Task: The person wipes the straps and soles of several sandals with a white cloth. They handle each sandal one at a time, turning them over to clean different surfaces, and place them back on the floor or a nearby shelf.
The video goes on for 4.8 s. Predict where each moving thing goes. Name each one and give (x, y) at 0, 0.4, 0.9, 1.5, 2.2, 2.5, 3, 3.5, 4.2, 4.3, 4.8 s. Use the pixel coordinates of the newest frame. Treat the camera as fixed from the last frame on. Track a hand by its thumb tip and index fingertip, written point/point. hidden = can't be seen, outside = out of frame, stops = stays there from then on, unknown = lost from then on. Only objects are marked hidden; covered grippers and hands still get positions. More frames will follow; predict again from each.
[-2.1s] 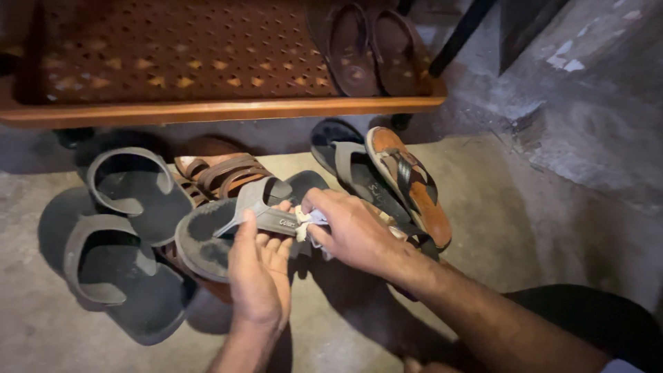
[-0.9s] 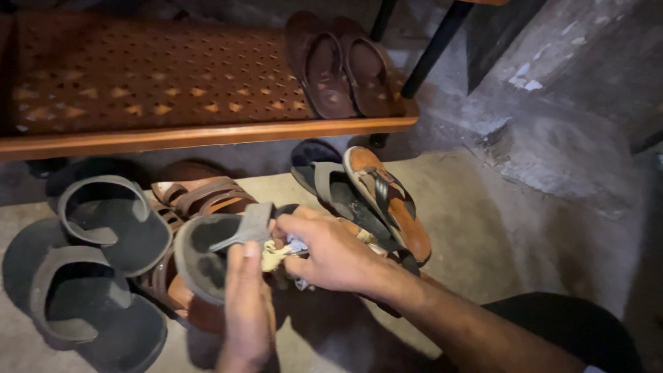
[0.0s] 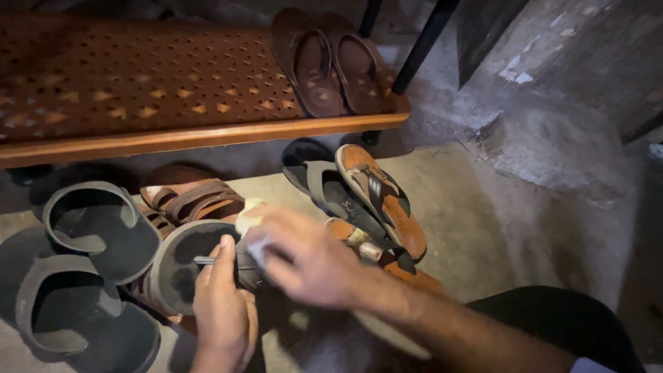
grey and black flip-flop: (240, 264) (246, 261) (240, 260) (218, 250) (208, 247) (210, 247) (210, 243) (227, 242) (220, 243) (218, 242) (225, 245)
white cloth: (254, 228) (285, 237) (261, 233) (275, 211) (238, 225) (248, 233) (249, 215) (278, 212) (243, 233) (241, 235) (262, 225)
left hand: (222, 241)/(244, 231) (225, 242)/(245, 238) (213, 242)/(249, 231) (191, 229)/(231, 216) (241, 248)/(233, 239) (244, 255)/(238, 246) (218, 232)/(238, 231) (229, 234)/(247, 235) (224, 231)/(248, 223) (210, 231)/(245, 218) (204, 230)/(250, 223)
right hand: (262, 252)/(253, 240) (282, 226)/(277, 215) (273, 249)/(250, 235) (278, 203)/(280, 190) (273, 244)/(247, 186) (261, 248)/(237, 221) (262, 221)/(261, 190) (276, 213)/(273, 198) (265, 237)/(251, 221) (266, 239)/(250, 223) (275, 224)/(266, 204)

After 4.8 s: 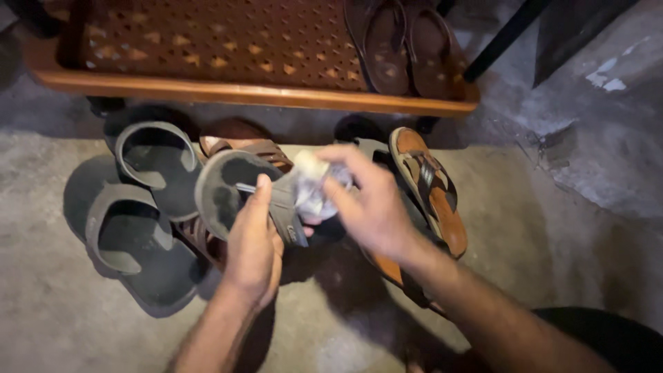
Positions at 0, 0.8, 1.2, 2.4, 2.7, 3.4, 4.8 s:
grey and black flip-flop: (278, 197) (282, 194) (277, 192) (262, 189) (255, 190) (260, 193) (264, 194)
white cloth: (315, 184) (310, 179) (294, 198) (346, 177) (317, 186) (352, 172) (329, 185)
left hand: (262, 178)/(303, 180) (260, 173)/(309, 181) (244, 171)/(302, 170) (220, 174)/(248, 162) (225, 173)/(253, 161) (229, 174)/(254, 162) (241, 166)/(267, 169)
right hand: (328, 186)/(322, 164) (318, 186)/(309, 162) (307, 208)/(289, 190) (348, 179)/(345, 162) (329, 193)/(328, 172) (354, 170)/(349, 153) (334, 185)/(331, 170)

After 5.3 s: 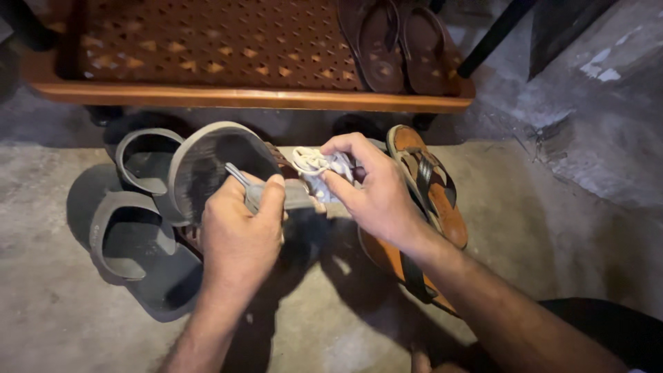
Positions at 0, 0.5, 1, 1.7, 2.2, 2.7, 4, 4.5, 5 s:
grey and black flip-flop: (259, 192) (277, 207) (286, 203) (274, 206) (258, 205) (272, 192) (248, 187) (281, 163) (281, 175)
white cloth: (321, 171) (319, 184) (299, 166) (322, 178) (316, 208) (305, 184) (315, 218) (313, 226) (304, 246)
left hand: (279, 178)/(273, 200) (297, 201)/(287, 210) (320, 209)/(301, 210) (274, 191)/(296, 210) (239, 174)/(274, 185) (256, 179)/(287, 164) (274, 196)/(257, 190) (272, 196)/(251, 167) (238, 174)/(257, 172)
right hand: (326, 177)/(327, 155) (321, 194)/(312, 178) (317, 190)/(309, 172) (329, 187)/(319, 168) (317, 208)/(306, 195) (312, 205)/(306, 184) (313, 218)/(294, 182) (306, 205)/(303, 185) (301, 223)/(287, 192)

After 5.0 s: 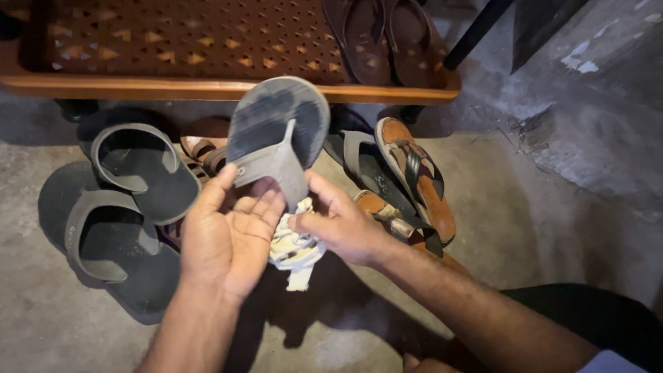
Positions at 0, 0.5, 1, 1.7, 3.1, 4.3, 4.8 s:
grey and black flip-flop: (271, 171) (242, 177) (229, 206) (230, 221) (242, 230) (254, 222) (256, 218)
white cloth: (296, 243) (341, 193) (328, 169) (343, 175) (326, 167) (354, 183) (335, 157)
left hand: (226, 170)/(246, 168) (243, 174)/(256, 178) (251, 179)/(271, 182) (286, 190)/(305, 213) (304, 211)/(301, 231) (310, 213)/(312, 217) (311, 216)/(305, 246)
right hand: (293, 221)/(277, 188) (331, 191)/(330, 170) (331, 169)/(331, 151) (347, 171)/(343, 153) (328, 177)/(322, 156) (351, 176)/(345, 158) (346, 169)/(331, 151)

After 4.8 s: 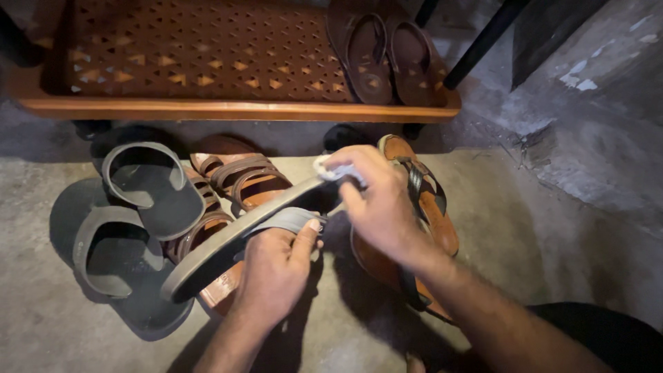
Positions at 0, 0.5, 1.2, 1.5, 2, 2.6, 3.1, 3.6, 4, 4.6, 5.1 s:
grey and black flip-flop: (259, 230) (287, 234) (266, 234) (247, 223) (243, 222) (241, 221) (243, 225) (267, 243) (245, 246) (254, 195) (297, 177)
white cloth: (335, 171) (264, 222) (308, 189) (342, 167) (335, 192) (332, 191) (338, 184) (251, 250) (323, 195) (317, 199) (339, 171)
left hand: (312, 228)/(307, 257) (298, 261)/(309, 245) (320, 229)/(312, 252) (298, 208)/(309, 215) (281, 204)/(294, 230) (281, 203)/(299, 214) (291, 210)/(298, 234) (324, 247)/(325, 235) (300, 231)/(297, 261) (242, 190)/(266, 185) (270, 198)/(273, 214)
right hand: (346, 182)/(331, 166) (271, 271)/(248, 259) (327, 193)/(311, 185) (352, 176)/(346, 166) (347, 179)/(344, 169) (342, 184)/(342, 172) (343, 180)/(342, 171) (275, 271)/(261, 268) (333, 193)/(330, 180) (323, 195)/(311, 186) (339, 178)/(342, 161)

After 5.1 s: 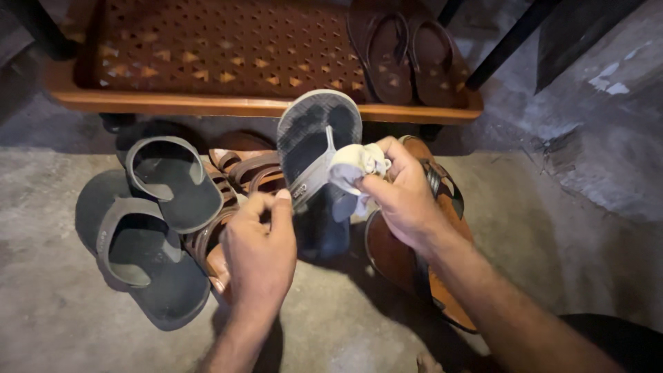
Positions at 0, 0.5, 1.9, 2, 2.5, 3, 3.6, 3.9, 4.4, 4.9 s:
grey and black flip-flop: (316, 176) (290, 204) (283, 226) (286, 228) (278, 210) (273, 199) (288, 204) (280, 198) stops
white cloth: (357, 171) (328, 206) (355, 204) (358, 221) (328, 203) (319, 198) (356, 180) (343, 196) (356, 190) (343, 194)
left hand: (289, 196)/(291, 212) (304, 194)/(314, 216) (280, 207)/(290, 224) (271, 204)/(285, 218) (254, 189)/(283, 192) (246, 183)/(273, 184) (270, 190)/(295, 190) (253, 187)/(279, 183) (254, 187)/(279, 184) (260, 188)/(284, 188)
right hand: (357, 178)/(361, 161) (332, 221)/(331, 203) (361, 203)/(360, 191) (355, 211)/(350, 209) (333, 212)/(329, 185) (336, 210)/(330, 186) (362, 179)/(359, 156) (352, 200)/(350, 177) (361, 193)/(366, 175) (347, 205)/(339, 192)

